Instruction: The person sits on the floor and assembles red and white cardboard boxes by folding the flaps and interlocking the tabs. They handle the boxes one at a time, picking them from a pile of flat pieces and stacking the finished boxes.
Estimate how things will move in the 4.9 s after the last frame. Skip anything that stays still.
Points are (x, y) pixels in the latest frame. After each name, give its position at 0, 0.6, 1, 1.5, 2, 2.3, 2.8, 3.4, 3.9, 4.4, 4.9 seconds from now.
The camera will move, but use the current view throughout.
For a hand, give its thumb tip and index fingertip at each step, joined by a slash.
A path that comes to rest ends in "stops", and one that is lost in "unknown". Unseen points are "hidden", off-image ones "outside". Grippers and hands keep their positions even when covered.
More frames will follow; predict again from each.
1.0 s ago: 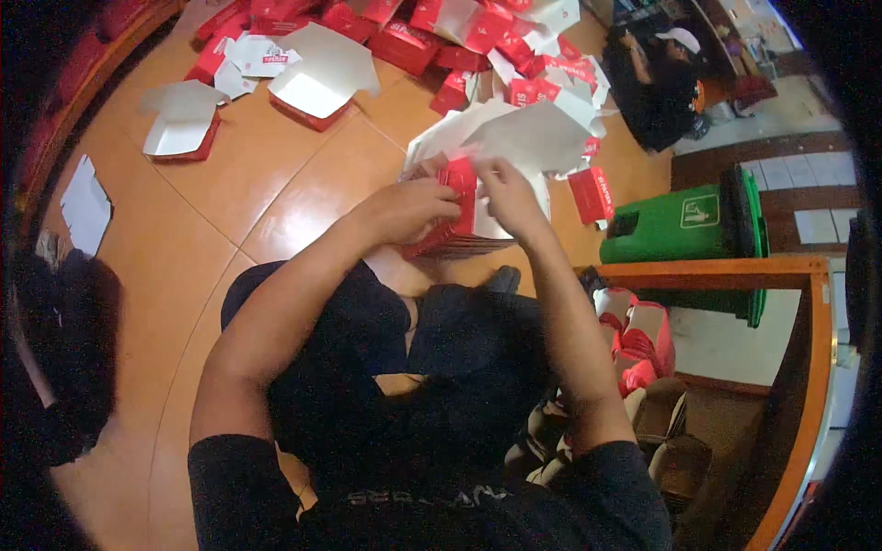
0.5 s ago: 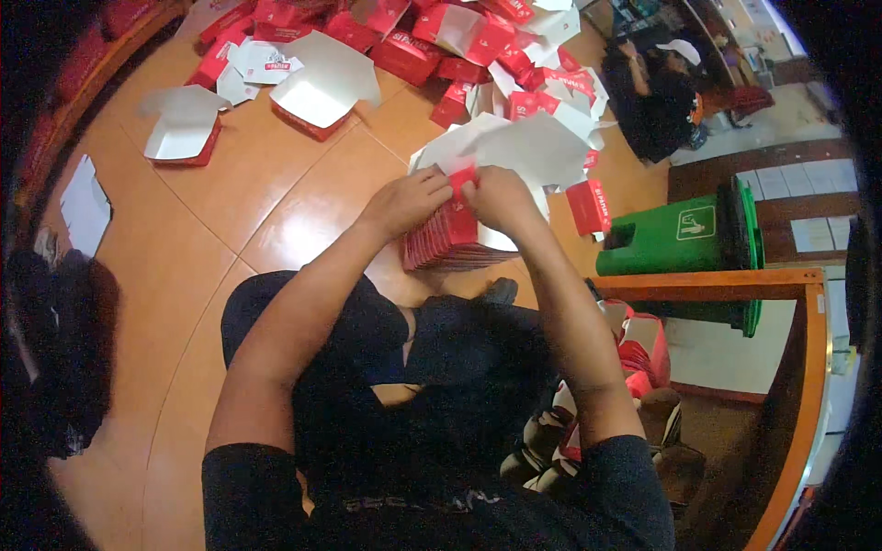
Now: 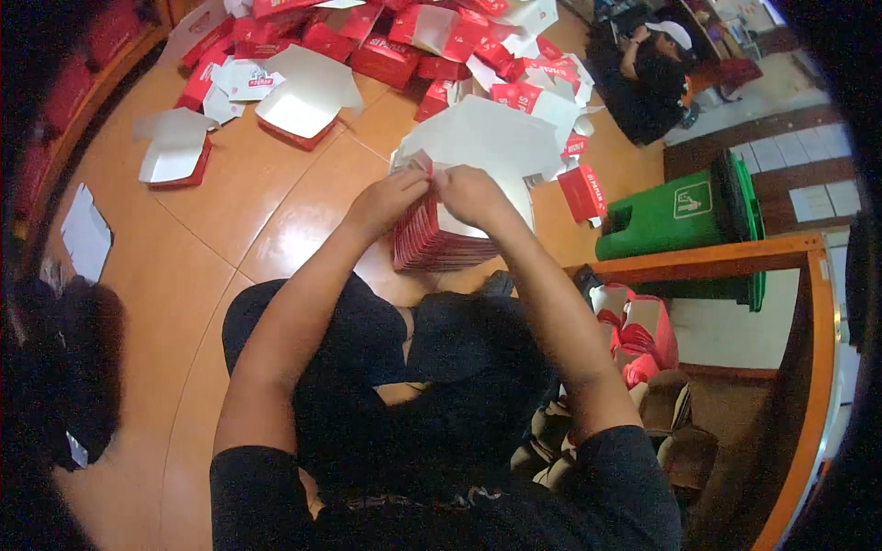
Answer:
stack of nested red and white boxes: (441, 245) (462, 219) (463, 216) (456, 211) (458, 206) (443, 248) stops
red and white cardboard box: (305, 102) (305, 102) (305, 102) (305, 102) (305, 102) (305, 102) (271, 120) (411, 290) (428, 244) (470, 156) (481, 172)
left hand: (416, 198)/(426, 186) (428, 203)/(415, 169) (404, 196)/(402, 178) (398, 183)/(418, 203) (397, 183)/(413, 196) (357, 181)/(351, 176) (287, 163)/(282, 161) (324, 309)/(285, 277) (342, 235)/(330, 211) (405, 229)/(420, 210) (416, 231)/(416, 219)
right hand: (441, 168)/(452, 188) (510, 215)/(516, 207) (505, 221)/(512, 213) (505, 218)/(493, 215) (501, 222)/(491, 215) (517, 234)/(520, 225) (471, 266)/(476, 258) (449, 276)/(456, 247) (483, 271)/(484, 239) (511, 185)/(523, 164) (519, 190)/(529, 169)

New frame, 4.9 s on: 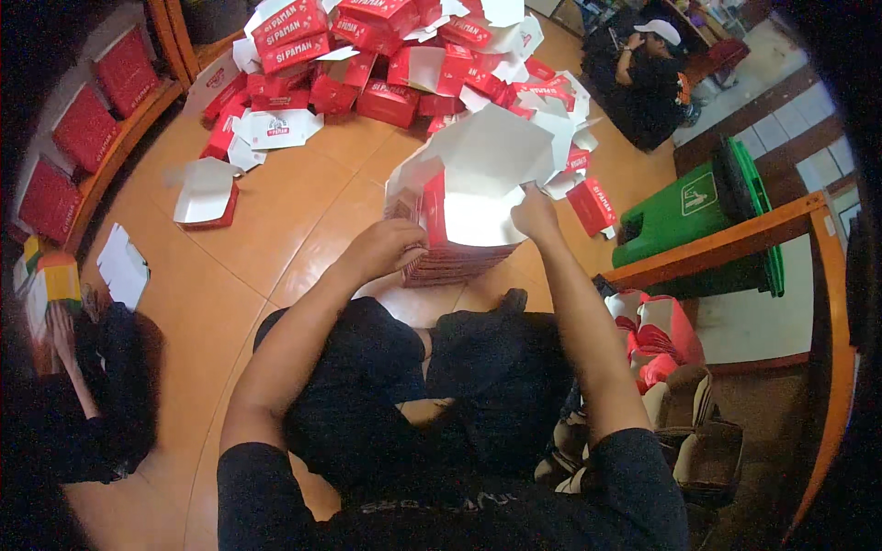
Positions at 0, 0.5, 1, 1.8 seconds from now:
left hand: (422, 254)/(421, 244) (432, 261)/(431, 252) (426, 253)/(434, 241) (390, 223)/(395, 204)
right hand: (519, 209)/(528, 188) (489, 192)/(508, 189) (445, 213)/(454, 216) (436, 201)/(457, 215)

